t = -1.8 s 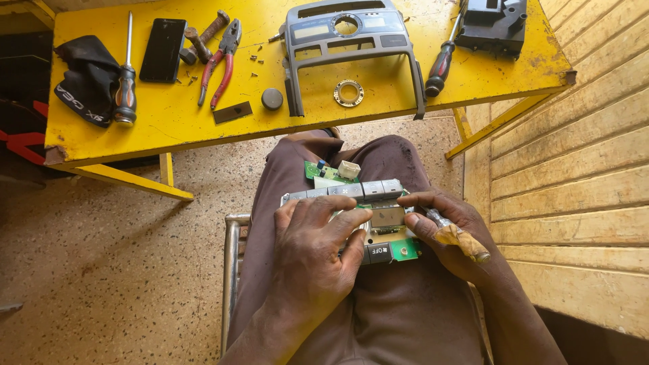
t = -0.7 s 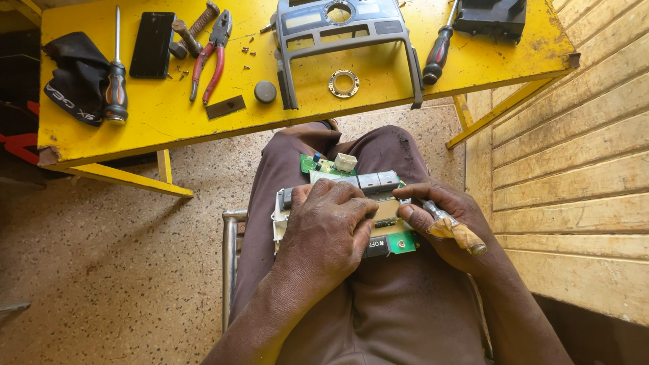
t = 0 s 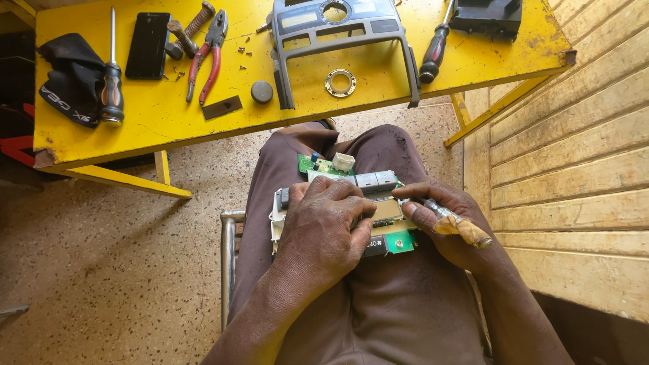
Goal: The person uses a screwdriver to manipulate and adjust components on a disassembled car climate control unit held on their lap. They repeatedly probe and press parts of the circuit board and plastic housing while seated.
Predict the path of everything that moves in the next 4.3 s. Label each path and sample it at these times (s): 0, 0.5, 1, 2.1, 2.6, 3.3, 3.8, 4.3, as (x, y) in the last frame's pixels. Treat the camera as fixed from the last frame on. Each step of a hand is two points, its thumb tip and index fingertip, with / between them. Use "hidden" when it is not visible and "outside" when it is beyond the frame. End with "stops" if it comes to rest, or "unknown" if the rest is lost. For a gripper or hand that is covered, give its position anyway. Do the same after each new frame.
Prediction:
screwdriver with taped clear handle: (452, 222) (453, 219) (447, 212) (443, 214) (452, 212) (465, 213) (458, 209) (483, 226)
small rectangular LCD glass with dark spot: (222, 107) (222, 107) (222, 107) (222, 107) (222, 107) (222, 107) (229, 123) (270, 158)
left hand: (372, 221)/(375, 211) (372, 220)/(377, 212) (371, 222)/(375, 213) (353, 218)/(371, 220) (347, 210)/(372, 208) (239, 130)/(239, 113) (225, 132)/(221, 121) (257, 163)/(265, 151)
right hand: (405, 205)/(394, 193) (406, 206)/(398, 198) (400, 210)/(397, 205) (393, 208)/(395, 200) (403, 190)/(399, 188) (433, 182)/(420, 187) (423, 182)/(419, 187) (452, 185)/(447, 185)

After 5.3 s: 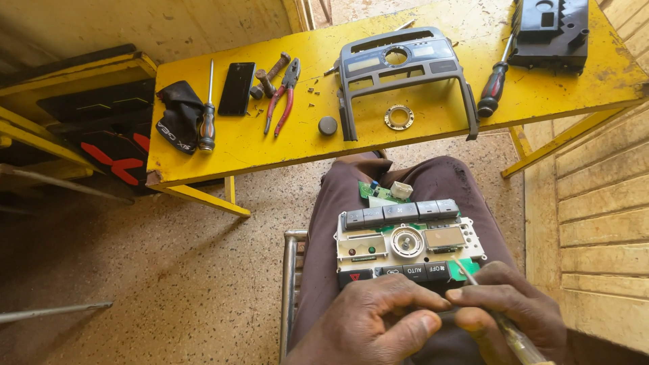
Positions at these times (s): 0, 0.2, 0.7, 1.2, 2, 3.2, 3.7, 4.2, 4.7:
screwdriver with taped clear handle: (507, 326) (470, 331) (441, 339) (424, 276) (408, 270) (439, 261) (422, 264) (422, 254) (450, 265)
small rectangular LCD glass with dark spot: (446, 307) (416, 321) (394, 334) (364, 248) (355, 247) (365, 250) (363, 249) (363, 249) (368, 250)
left hand: (432, 320)/(446, 308) (400, 327)/(418, 313) (388, 352)/(381, 344) (328, 253)/(337, 244) (343, 250)/(340, 239) (339, 250)/(345, 243) (339, 251)/(344, 243) (356, 250)/(344, 245) (357, 252)/(344, 248)
right hand: (465, 314)/(454, 293) (429, 333)/(422, 309) (411, 353)/(397, 330) (394, 263)/(383, 246) (390, 255)/(365, 243) (404, 241)/(395, 235) (384, 246)/(386, 238) (381, 246)/(385, 234) (407, 239)/(399, 232)

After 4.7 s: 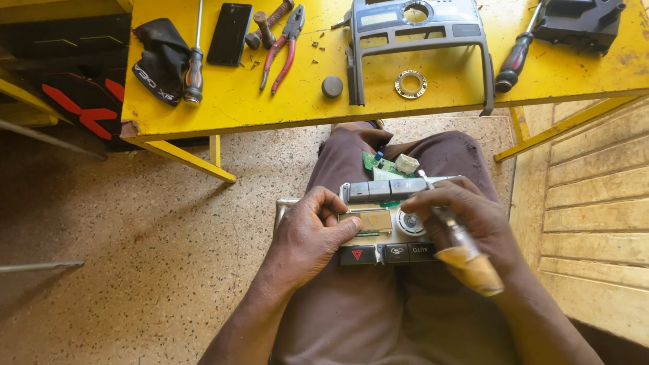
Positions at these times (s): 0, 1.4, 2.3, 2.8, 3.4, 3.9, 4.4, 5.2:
screwdriver with taped clear handle: (460, 241) (426, 251) (429, 250) (428, 251) (426, 252) (426, 252) (429, 256) (541, 294)
left hand: (358, 223)/(343, 218) (364, 221)/(342, 220) (358, 220)/(343, 222) (349, 226)/(347, 218) (358, 235)/(342, 219) (366, 240)/(345, 221) (360, 233)/(342, 221) (363, 234)/(355, 222)
right hand: (415, 212)/(408, 204) (398, 249)/(385, 226) (408, 242)/(389, 225) (405, 230)/(391, 225) (403, 237)/(389, 226) (405, 231)/(391, 223) (401, 233)/(393, 224) (507, 242)/(509, 235)

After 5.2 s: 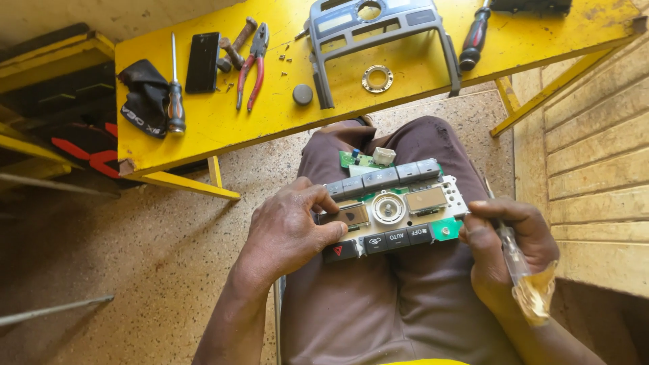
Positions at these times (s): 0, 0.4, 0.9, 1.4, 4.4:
car climate control unit: (389, 209) (389, 210) (392, 209) (392, 208) (401, 200)
screwdriver with taped clear handle: (515, 262) (522, 251) (536, 249) (509, 211) hidden
small rectangular LCD glass: (426, 199) (426, 199) (426, 199) (426, 199) (443, 202)
left hand: (341, 229)/(333, 220) (339, 231)/(334, 209) (342, 232)/(332, 209) (322, 189)/(322, 212) (314, 168)/(331, 171)
right hand: (476, 216)/(478, 209) (481, 207)/(480, 199) (494, 203)/(495, 195) (474, 182)/(472, 172) (537, 163)/(531, 156)

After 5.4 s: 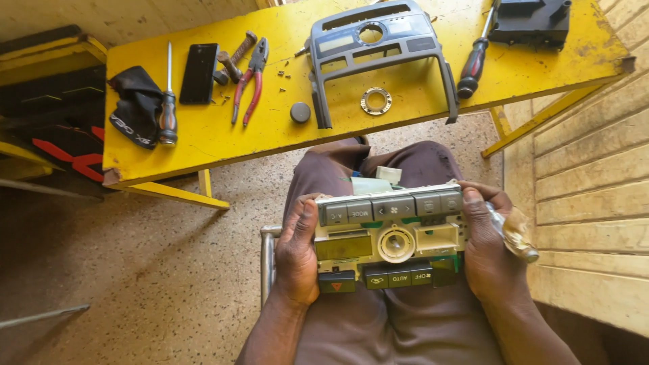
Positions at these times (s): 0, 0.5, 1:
screwdriver with taped clear handle: (510, 232) (487, 307) (509, 313)
small rectangular LCD glass: (444, 271) (443, 264) (461, 259)
right hand: (472, 192)/(463, 186) (443, 285)/(465, 263) (472, 276)/(470, 255)

